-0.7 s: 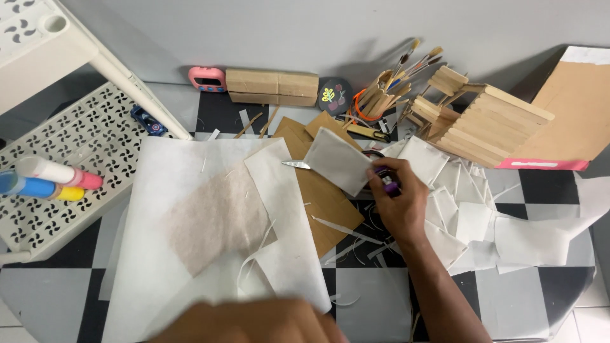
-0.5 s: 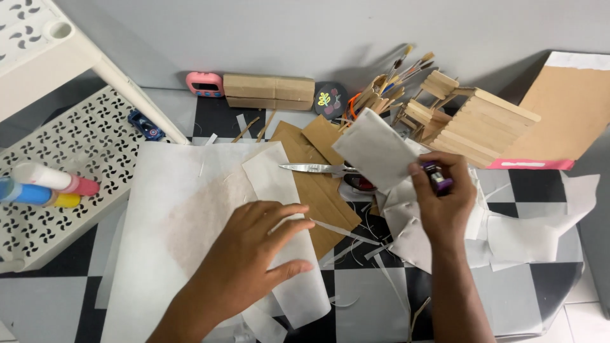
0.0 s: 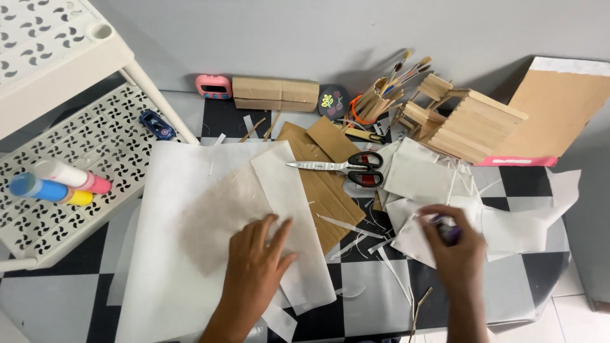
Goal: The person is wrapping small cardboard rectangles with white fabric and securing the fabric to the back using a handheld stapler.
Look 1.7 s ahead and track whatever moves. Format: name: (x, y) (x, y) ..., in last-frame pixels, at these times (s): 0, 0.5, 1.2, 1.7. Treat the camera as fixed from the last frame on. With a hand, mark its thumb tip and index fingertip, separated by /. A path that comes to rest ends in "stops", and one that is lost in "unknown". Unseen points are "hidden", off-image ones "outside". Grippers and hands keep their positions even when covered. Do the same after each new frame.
purple handheld stapler: (446, 229) (327, 279) (343, 259) (344, 250)
large white fabric sheet: (248, 214) (240, 236) (214, 246) (156, 244)
left hand: (295, 255)/(289, 222) (291, 258)/(287, 226) (204, 287)/(203, 269) (157, 301)/(112, 302)
right hand: (419, 222)/(423, 215) (310, 278)/(310, 266) (323, 266)/(340, 243) (352, 219)/(339, 200)

